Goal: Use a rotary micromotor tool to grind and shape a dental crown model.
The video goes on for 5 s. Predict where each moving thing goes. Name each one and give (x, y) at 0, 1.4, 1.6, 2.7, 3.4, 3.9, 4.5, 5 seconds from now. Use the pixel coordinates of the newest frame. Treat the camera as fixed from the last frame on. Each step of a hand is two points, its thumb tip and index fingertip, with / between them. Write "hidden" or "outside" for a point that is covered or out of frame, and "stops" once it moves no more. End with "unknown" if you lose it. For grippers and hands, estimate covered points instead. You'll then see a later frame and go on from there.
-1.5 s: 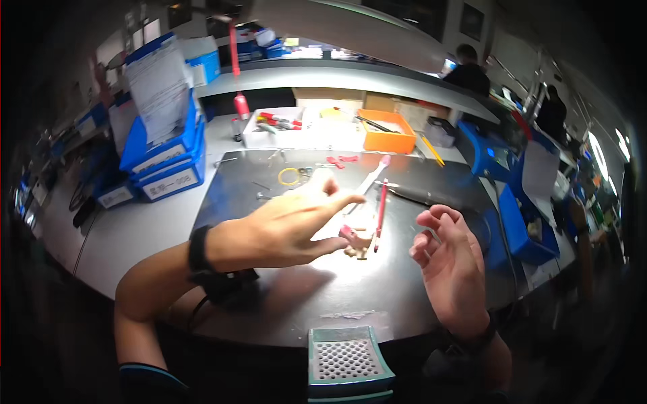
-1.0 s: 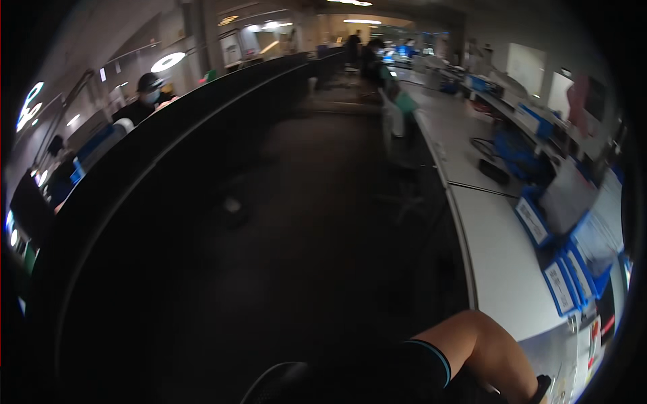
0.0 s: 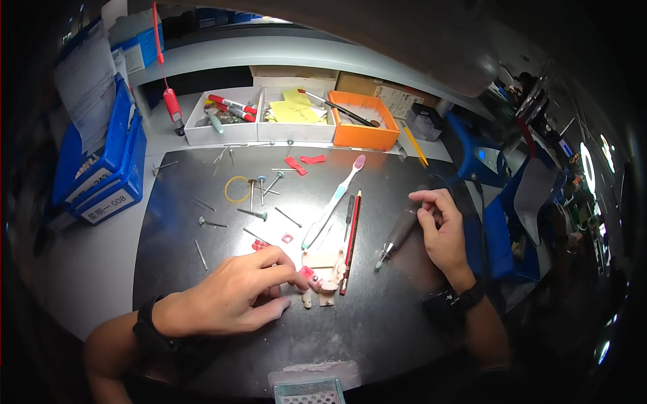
dark rotary micromotor handpiece: (400, 232) (349, 258) (358, 244) (368, 228) (356, 230) (344, 239) (324, 244) (313, 271)
dental cast with pink gum: (322, 275) (321, 257) stops
thin metal bur: (200, 255) (200, 255) (200, 255) (200, 255) (200, 255) (227, 185) (252, 204) (246, 229)
green-tipped grinding bur: (380, 263) hidden hidden (249, 233) stops
left hand: (281, 303)/(306, 290) (275, 129)/(324, 154) (269, 169)/(275, 141) (156, 177)/(164, 167) (190, 192)/(199, 195) (202, 165)/(223, 166) (222, 181)/(239, 186) (212, 203)/(236, 210)
right hand: (423, 211)/(416, 194) (329, 318)/(343, 309) (332, 307)/(346, 299) (345, 287)/(350, 281) (336, 287)/(339, 278) (327, 295)/(328, 280) (317, 303)/(312, 289) (313, 317)/(308, 291)

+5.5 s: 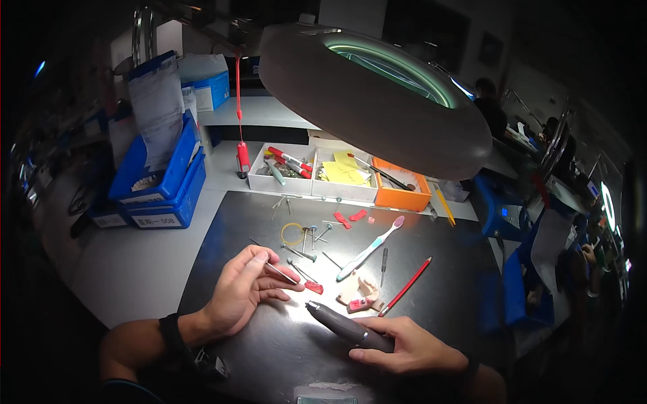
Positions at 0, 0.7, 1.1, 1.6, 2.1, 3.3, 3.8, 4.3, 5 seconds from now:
dark rotary micromotor handpiece: (350, 329) (460, 256) (448, 273) stops
left hand: (270, 258)/(282, 261) (262, 261)/(260, 233) (263, 265)/(264, 247) (267, 267)/(271, 254) (258, 265)/(263, 256) (294, 281)/(302, 254) (282, 296)/(288, 289) (285, 305)/(288, 304) (291, 312)/(288, 316)
right hand: (351, 355)/(347, 325) (467, 258)/(470, 236) (419, 206)/(421, 199) (418, 205)/(422, 198) (384, 189)/(385, 189) (327, 285)/(321, 285) (370, 274)/(386, 249) (370, 275)/(377, 262) (399, 244)/(412, 230)

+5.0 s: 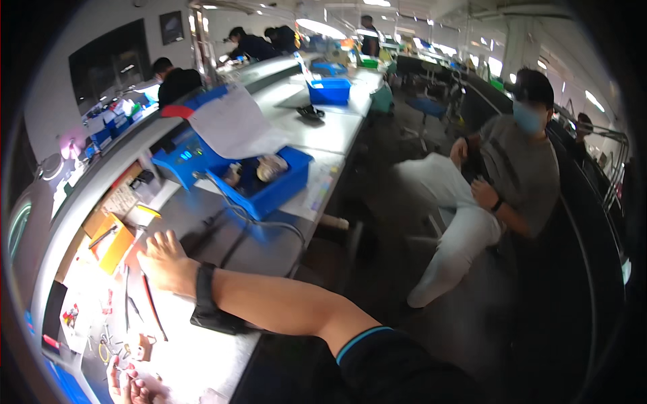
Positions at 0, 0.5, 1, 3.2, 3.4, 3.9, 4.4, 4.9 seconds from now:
dark rotary micromotor handpiece: (192, 238) (151, 254) (105, 273) hidden hidden hidden hidden (126, 307)
left hand: (149, 394)/(159, 397) (131, 381)/(114, 365) (131, 359)/(117, 339) unknown
right hand: (151, 274)/(148, 256) (148, 251)/(150, 245) (113, 282)/(114, 270) (104, 314)/(83, 284) (104, 311)/(87, 290) (105, 306)/(91, 282) (129, 317)/(123, 300) (129, 315)/(126, 298)

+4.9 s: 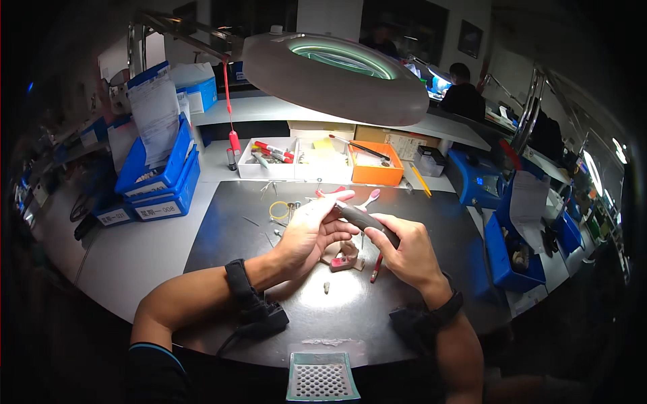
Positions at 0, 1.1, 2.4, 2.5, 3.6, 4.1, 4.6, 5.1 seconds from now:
dark rotary micromotor handpiece: (366, 222) (368, 225) (387, 234) (389, 235) (383, 273) (383, 274) (387, 281) (388, 284)
small ivory dental crown: (327, 288) (327, 288) (336, 272) (335, 270) (343, 277) stops
cutting disc bur: hidden (341, 176) (359, 210) (361, 209) (358, 272) (358, 275) (362, 281) (367, 285)
left hand: (329, 197)/(350, 195) (372, 222)/(379, 186) (329, 275)/(342, 261) (328, 273)/(341, 261) (330, 282)/(341, 272) stops
right hand: (367, 233)/(371, 218) (376, 243)/(356, 257) (381, 245)/(377, 211) (381, 244)/(377, 210) (348, 285)/(368, 266) (349, 287)/(368, 265) (351, 291)/(375, 274) (353, 293)/(383, 282)

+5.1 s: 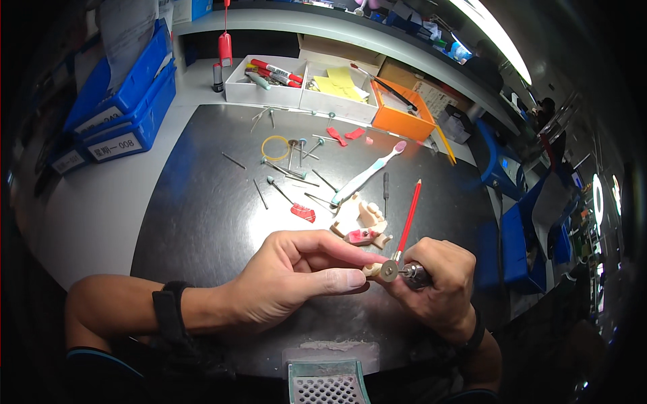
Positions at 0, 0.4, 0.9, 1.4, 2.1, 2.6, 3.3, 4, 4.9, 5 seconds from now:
dark rotary micromotor handpiece: (418, 275) (414, 276) (414, 274) (413, 275) (416, 273) (412, 271) (405, 272) (401, 275) (410, 268) (410, 269)
cutting disc bur: (389, 271) (385, 274) (384, 271) (381, 271) (384, 269) (379, 266) (370, 266) (362, 267) (373, 259) (372, 261)
left hand: (353, 279)/(367, 261) (353, 278)/(367, 262) (352, 278)/(365, 264) (351, 278)/(364, 265) (350, 277)/(363, 263) (348, 276)/(357, 263) (347, 276)/(352, 262) (347, 268)/(345, 260) (344, 272)/(356, 253) (344, 272)/(356, 254)
right hand: (371, 280)/(411, 271) (369, 280)/(410, 273) (374, 276)/(408, 270) (367, 280)/(409, 271) (368, 281)/(410, 272) (367, 279)/(403, 264) (368, 277)/(403, 266) (363, 276)/(398, 262) (365, 277)/(410, 267) (366, 277)/(411, 267)

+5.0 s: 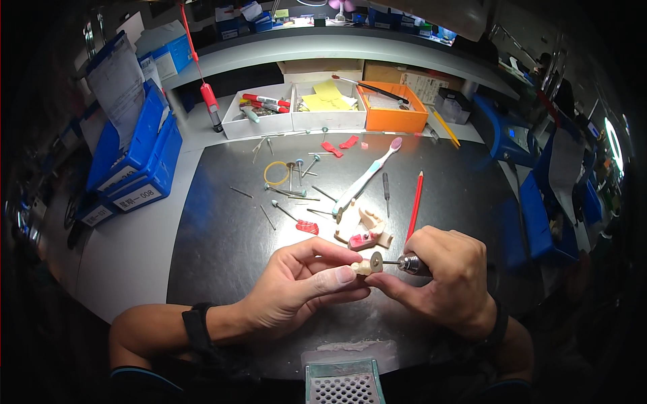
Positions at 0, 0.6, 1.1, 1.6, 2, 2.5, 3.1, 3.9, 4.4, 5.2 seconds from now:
cutting disc bur: (376, 262) (375, 267) (373, 269) (377, 265) (377, 268) (377, 268) (375, 270) (378, 275) (379, 277) (387, 272)
left hand: (342, 276)/(354, 257) (346, 280)/(358, 263) (347, 279)/(353, 264) (344, 280)/(353, 265) (348, 284)/(350, 268) (346, 290)/(349, 275) (346, 289)/(346, 275) (350, 277)/(352, 270) (351, 275)/(354, 273) (353, 288)/(364, 266)

